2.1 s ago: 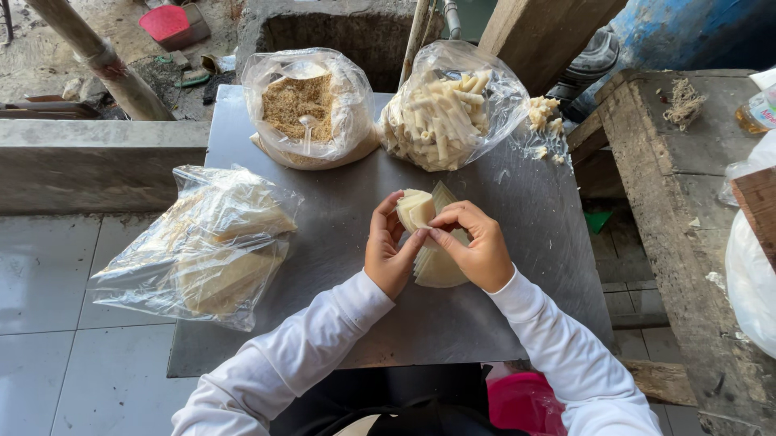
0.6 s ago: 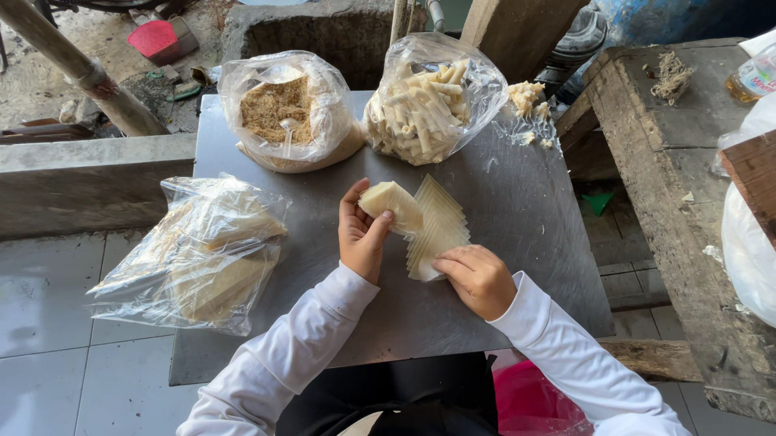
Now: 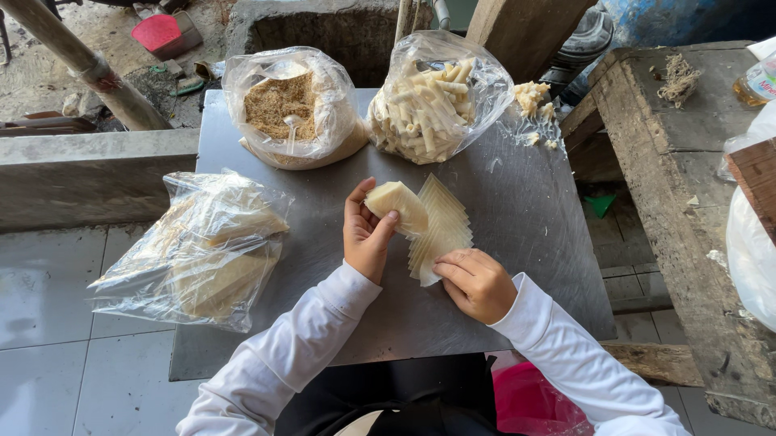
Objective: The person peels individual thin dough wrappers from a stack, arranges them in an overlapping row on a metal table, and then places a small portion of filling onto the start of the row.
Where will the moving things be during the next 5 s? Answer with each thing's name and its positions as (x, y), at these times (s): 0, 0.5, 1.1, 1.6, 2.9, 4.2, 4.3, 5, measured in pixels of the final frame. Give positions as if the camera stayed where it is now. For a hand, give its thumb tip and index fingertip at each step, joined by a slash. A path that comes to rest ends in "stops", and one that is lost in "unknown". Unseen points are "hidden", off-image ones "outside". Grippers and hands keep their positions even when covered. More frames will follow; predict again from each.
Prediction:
thin triangular dough wrapper: hidden hidden hidden (427, 211) (439, 206) (441, 265) (440, 266) (437, 276)
left hand: (394, 214)/(372, 182) (396, 216)/(375, 183) (400, 230)/(384, 186) (412, 225)/(386, 187) (400, 217)/(377, 181) (387, 207)/(362, 177) stops
right hand: (445, 276)/(437, 268) (432, 288)/(434, 271) (410, 236)/(418, 214) (430, 211)/(424, 209) (443, 201)/(432, 194) (445, 278)/(432, 264) (445, 277)/(431, 264) (456, 271)/(457, 251)

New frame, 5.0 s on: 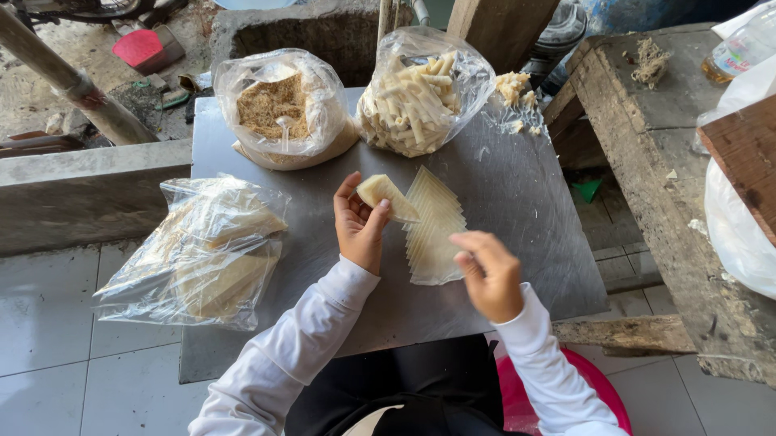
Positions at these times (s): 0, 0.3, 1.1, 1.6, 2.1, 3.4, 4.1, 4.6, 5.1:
stack of thin dough wrappers: (386, 197) (393, 203) (430, 232) (427, 233) (421, 230) (384, 196) stops
thin triangular dough wrapper: hidden hidden hidden hidden (458, 235) (438, 272) (509, 234) (444, 253) (436, 263)
left hand: (384, 203)/(358, 176) (394, 212)/(370, 180) (427, 239)/(420, 198) (436, 249)/(421, 198) (418, 230)/(409, 190) (369, 203)/(354, 175) stops
right hand: (454, 259)/(454, 240) (483, 251)/(490, 237) (449, 243)/(446, 234) (449, 247)/(442, 238) (475, 236)/(475, 229) (445, 284)/(433, 269) (542, 240)/(534, 231) (449, 270)/(442, 258) (444, 283)/(431, 271)

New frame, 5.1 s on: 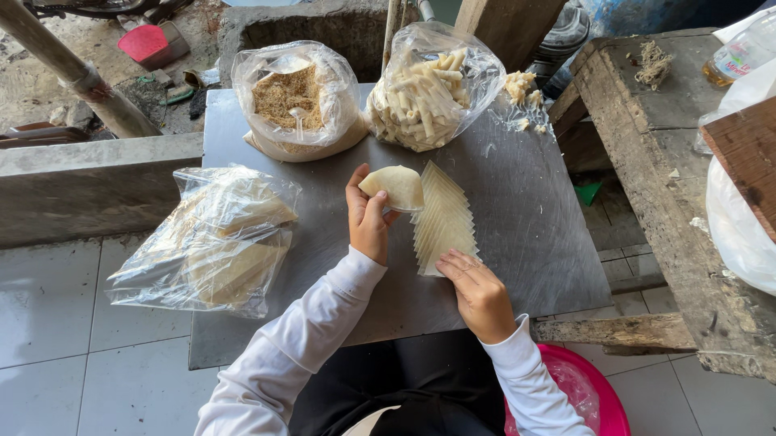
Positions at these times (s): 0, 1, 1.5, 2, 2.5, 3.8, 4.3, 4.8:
stack of thin dough wrappers: (394, 188) (408, 194) (411, 195) (410, 197) (409, 198) (399, 195) (407, 199) (425, 215)
thin triangular dough wrapper: hidden hidden hidden hidden (456, 182) (446, 274) stops
left hand: (381, 194)/(367, 167) (394, 201)/(383, 172) (412, 216)/(397, 174) (424, 204)/(400, 171) (401, 189)/(386, 168) (391, 188)/(374, 167) (392, 189)/(385, 168) (430, 219)/(426, 187)
right hand: (454, 273)/(442, 262) (446, 269)/(454, 243) (424, 219)/(425, 200) (432, 207)/(427, 194) (462, 188)/(460, 183) (456, 287)/(448, 273) (433, 287)/(440, 259) (442, 220)/(442, 218)

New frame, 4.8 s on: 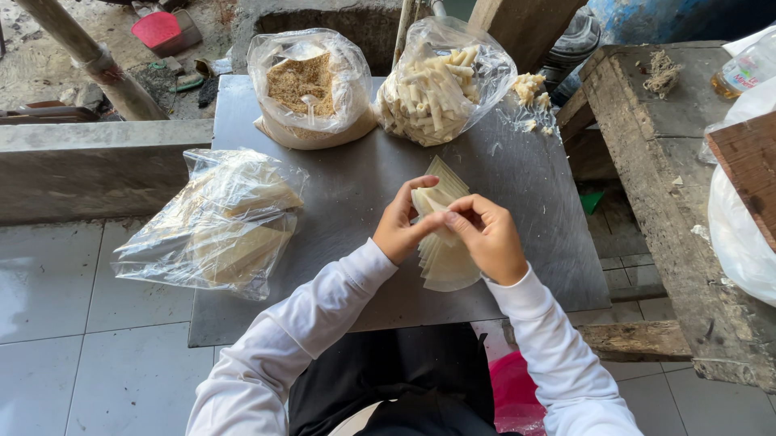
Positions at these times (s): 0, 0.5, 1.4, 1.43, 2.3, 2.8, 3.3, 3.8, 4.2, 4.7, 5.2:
stack of thin dough wrappers: (432, 210) (400, 185) (405, 189) (405, 189) (433, 220) (360, 203) (235, 220) (245, 221) stops
thin triangular dough wrapper: hidden (461, 228) (451, 273) (451, 273) (453, 278) (453, 278) hidden hidden hidden hidden hidden
thin triangular dough wrapper: hidden hidden hidden hidden (450, 216) (480, 208) (446, 275) (447, 277) (448, 283) (458, 279) (458, 279)
left hand: (436, 213)/(433, 182) (399, 181)/(383, 158) (404, 186)/(387, 161) (404, 186)/(388, 161) (445, 222)/(439, 194) (360, 198)/(358, 167) (215, 222)/(198, 208) (219, 216)/(197, 207) (224, 219)/(194, 206) (375, 238)/(351, 203) (436, 281)/(422, 234)
right hand: (448, 215)/(448, 213) (487, 233)/(477, 228) (468, 290)/(456, 284) (467, 290)/(456, 284) (460, 217)/(452, 214) (498, 208)/(491, 202) (467, 290)/(456, 284) (468, 292)/(457, 287) (465, 296)/(456, 289) (543, 188)/(531, 172) (562, 99)/(540, 94)

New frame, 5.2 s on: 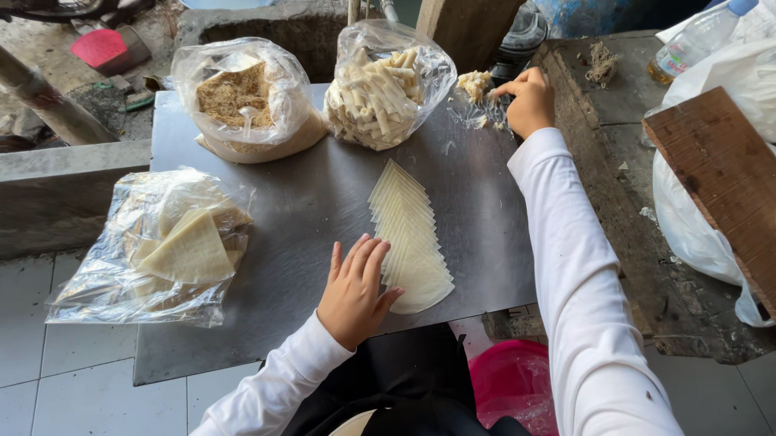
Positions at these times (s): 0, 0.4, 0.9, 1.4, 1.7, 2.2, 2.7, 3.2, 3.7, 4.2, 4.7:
small dab of pale paste: hidden hidden (495, 102) (438, 222) (413, 251) stops
small dab of pale paste: hidden hidden hidden hidden hidden hidden hidden hidden (489, 119) (498, 114) (414, 216)
left hand: (400, 290)/(383, 243) (398, 287)/(378, 242) (420, 296)/(381, 220) (424, 287)/(381, 207) (425, 283)/(381, 207) stops
right hand: (518, 97)/(496, 93) (513, 94)/(500, 90) (513, 110)/(500, 107) (462, 233)/(440, 223) (448, 257)/(416, 253) (449, 225)/(436, 217) (503, 130)/(487, 131) (498, 123)/(486, 126) (503, 121)/(489, 117) (525, 127)/(501, 114) (448, 213)/(418, 215)

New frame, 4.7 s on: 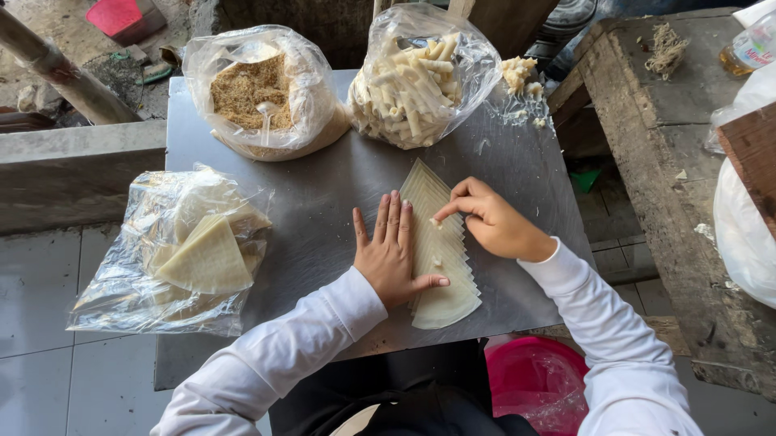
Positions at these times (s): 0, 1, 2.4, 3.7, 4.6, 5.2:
right hand: (473, 220)/(440, 221) (539, 141)/(514, 126) (467, 191)/(431, 192) (470, 264)/(436, 266) (460, 237)/(430, 229) (454, 204)/(423, 199)

